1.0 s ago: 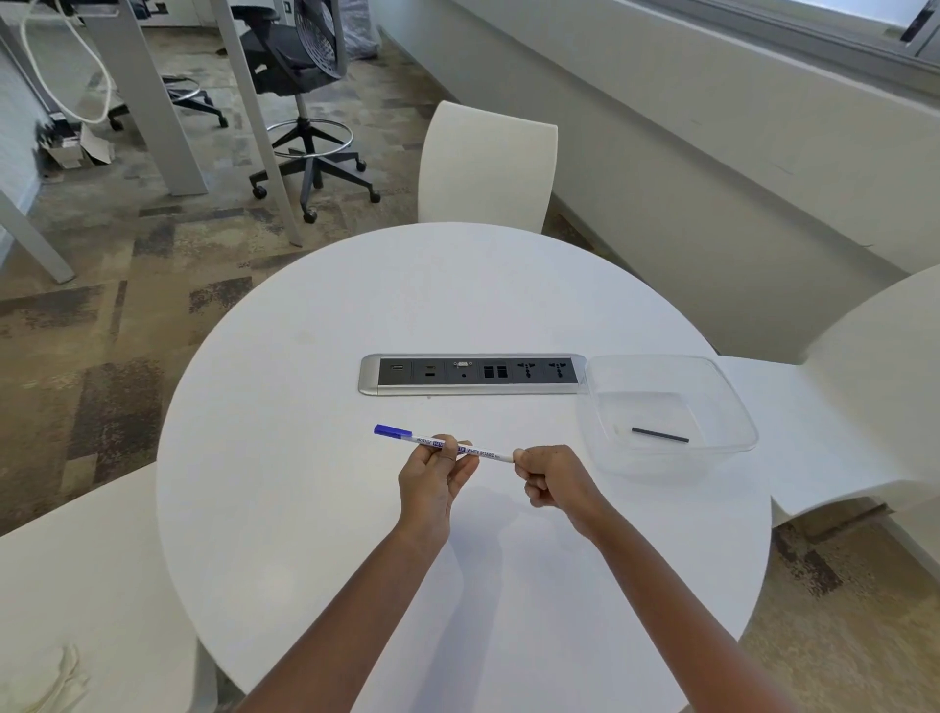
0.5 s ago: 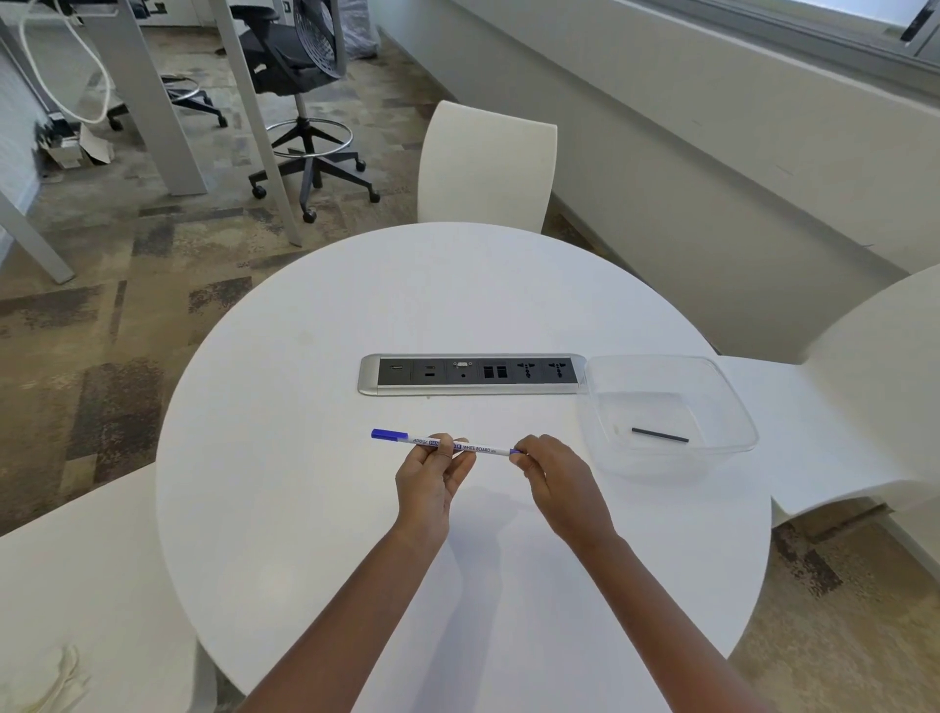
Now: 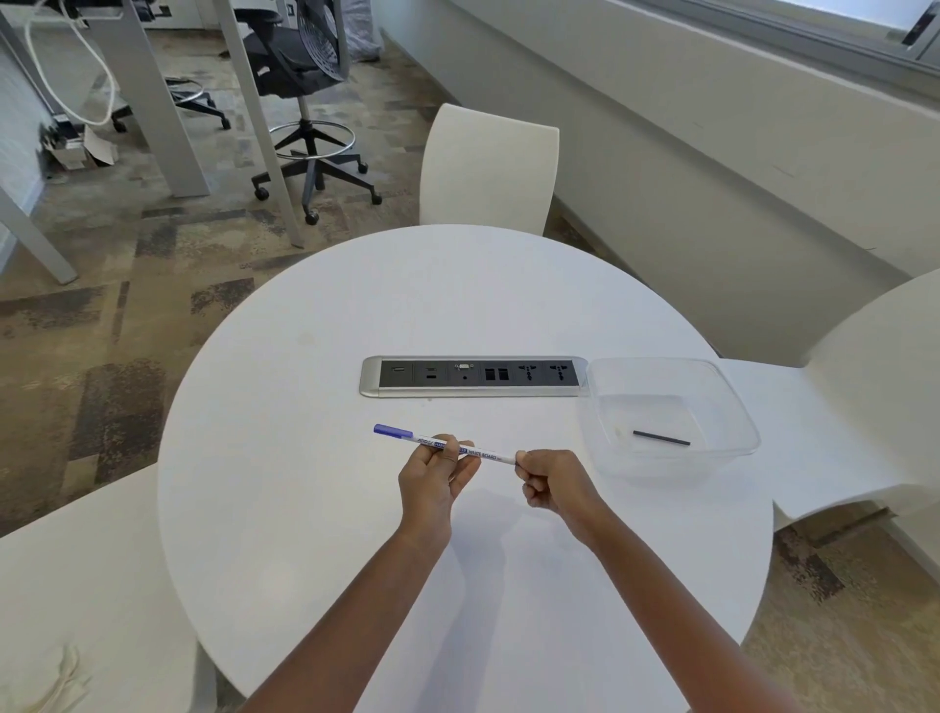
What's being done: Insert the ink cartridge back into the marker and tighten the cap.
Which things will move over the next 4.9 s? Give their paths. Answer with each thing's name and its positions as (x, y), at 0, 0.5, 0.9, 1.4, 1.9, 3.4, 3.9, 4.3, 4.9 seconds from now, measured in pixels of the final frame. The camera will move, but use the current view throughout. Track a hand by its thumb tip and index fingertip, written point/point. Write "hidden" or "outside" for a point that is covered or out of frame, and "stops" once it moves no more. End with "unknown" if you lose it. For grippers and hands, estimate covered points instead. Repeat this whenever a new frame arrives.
blue-capped marker pen: (448, 445) (447, 442) (449, 443) (446, 446) (450, 449) (447, 454) (448, 453) (451, 454) (468, 465)
left hand: (454, 437)/(459, 440) (449, 434)/(455, 433) (455, 434)/(459, 434) (450, 438)/(454, 438) (454, 441)/(458, 441) (452, 447)/(457, 448) (451, 445)/(457, 444) (457, 448)/(461, 447) (475, 461)/(479, 466)
right hand: (517, 459)/(525, 478) (522, 450)/(515, 453) (523, 456)/(526, 477) (525, 445)/(510, 462) (523, 460)/(522, 480) (521, 474)/(514, 496) (519, 466)/(521, 470) (520, 476)/(526, 503) (486, 484)/(488, 491)

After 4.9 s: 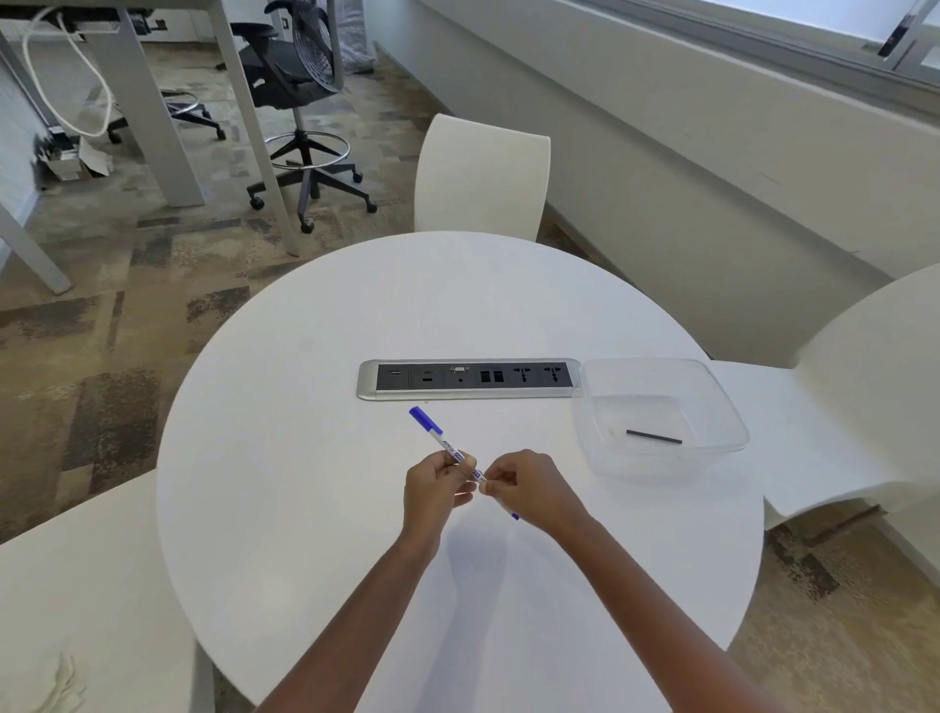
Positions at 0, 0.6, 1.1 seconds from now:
blue-capped marker pen: (464, 463) (490, 454) (483, 458)
left hand: (471, 460)/(475, 464) (442, 466)/(427, 436) (436, 478)/(418, 441)
right hand: (482, 482)/(484, 489) (497, 469)/(498, 459) (491, 476)/(492, 469)

